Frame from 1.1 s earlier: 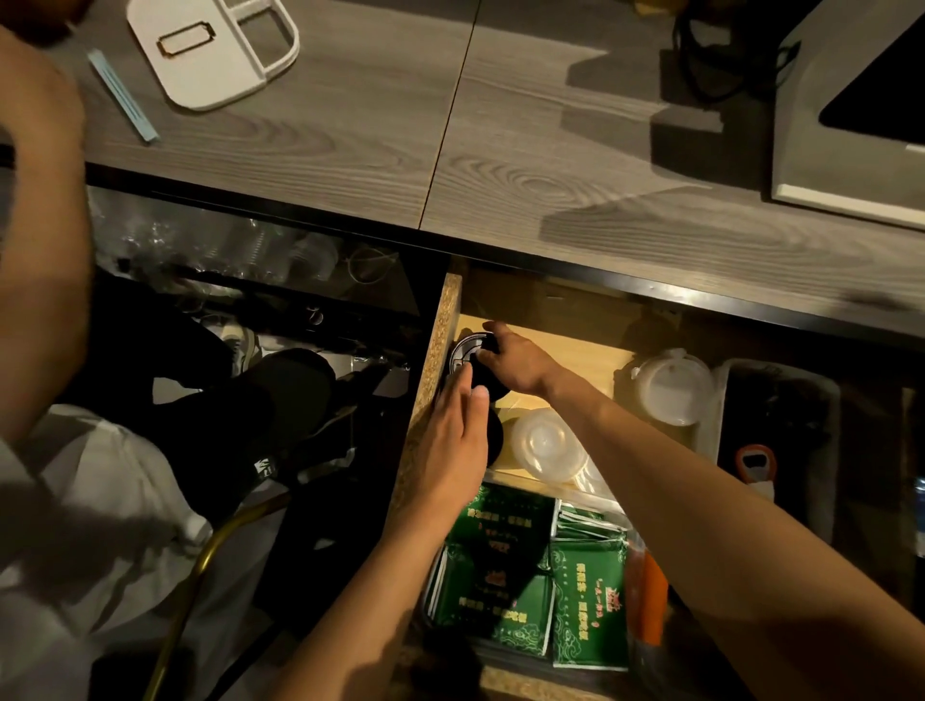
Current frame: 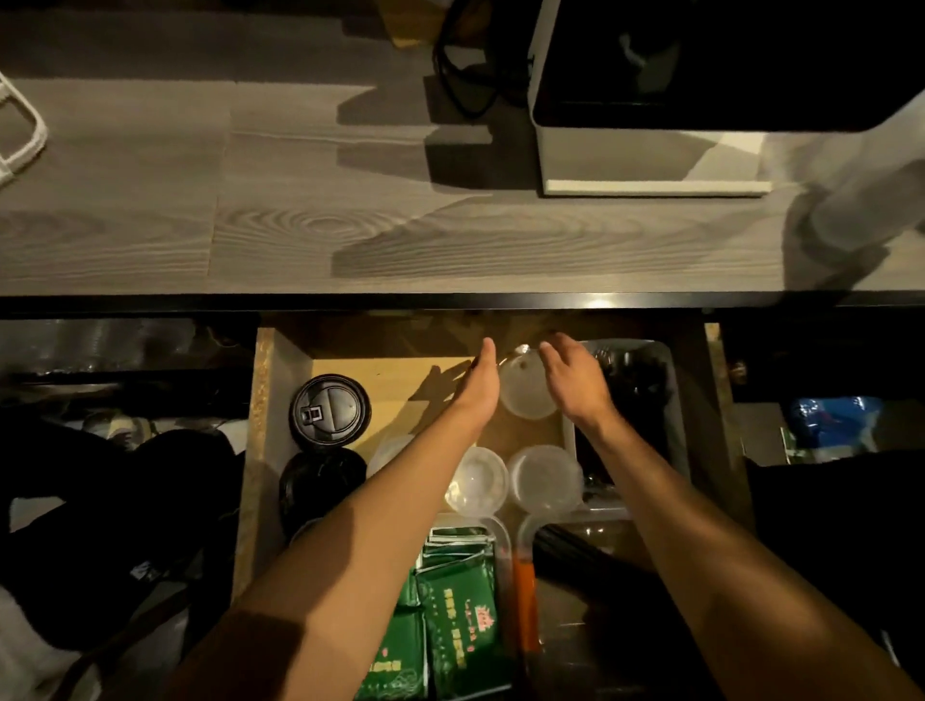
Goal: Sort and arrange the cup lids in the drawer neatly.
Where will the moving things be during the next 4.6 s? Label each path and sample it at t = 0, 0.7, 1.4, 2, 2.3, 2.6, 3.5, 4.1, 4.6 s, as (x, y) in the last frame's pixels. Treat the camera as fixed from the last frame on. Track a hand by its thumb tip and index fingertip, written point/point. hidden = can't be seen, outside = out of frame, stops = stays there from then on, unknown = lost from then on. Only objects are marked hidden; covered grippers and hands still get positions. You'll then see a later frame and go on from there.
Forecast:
stack of translucent white cup lids: (528, 383) (475, 413) (402, 404) (402, 409) (402, 409) (402, 409) (402, 409) (402, 409) hidden
wooden drawer: (499, 513) (499, 513) (499, 513) (499, 513) (499, 513) (499, 513) (500, 494) (501, 463) (492, 383)
left hand: (489, 338)/(490, 358) (453, 342)/(462, 364) (347, 374)/(357, 360) (333, 400)/(342, 395) (344, 421)/(368, 390) (370, 563)/(418, 510) outside outside (438, 575)/(443, 565)
right hand: (544, 344)/(545, 345) (490, 393)/(492, 393) (416, 389)/(427, 377) (431, 360)/(439, 344) (450, 393)/(442, 367) (501, 535)/(485, 498) outside outside (662, 547)/(600, 539)

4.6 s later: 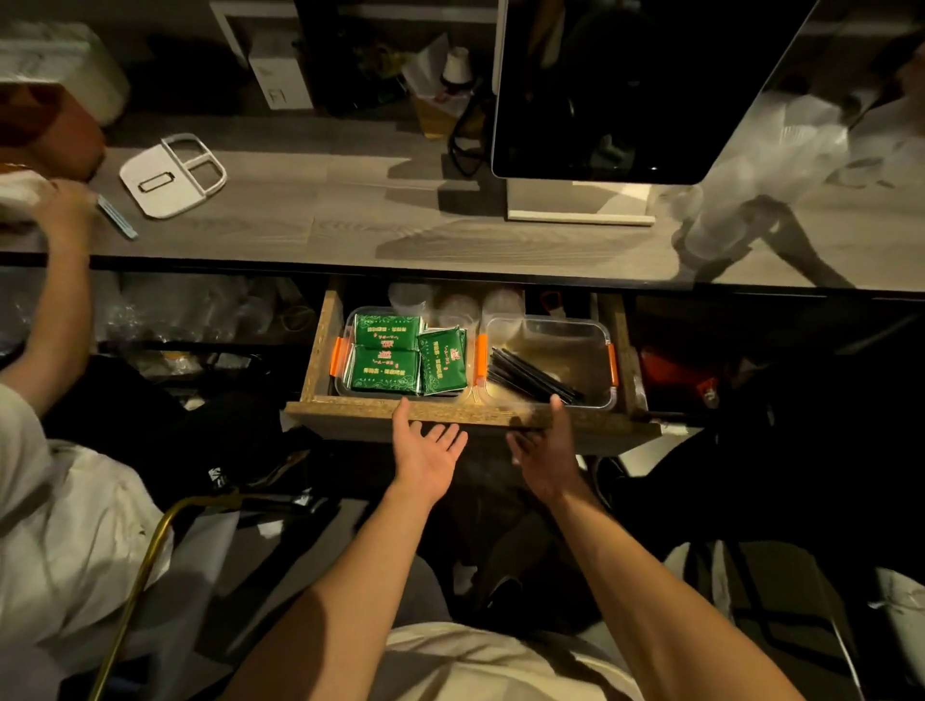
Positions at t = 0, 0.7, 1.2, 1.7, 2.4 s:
left hand: (416, 396)/(423, 424) (422, 356)/(440, 375) (432, 331)/(443, 360) (441, 268)/(445, 300) (457, 264)/(445, 287)
right hand: (548, 397)/(519, 405) (524, 372)/(503, 380) (540, 346)/(509, 353) (525, 274)/(511, 295) (516, 272)/(516, 288)

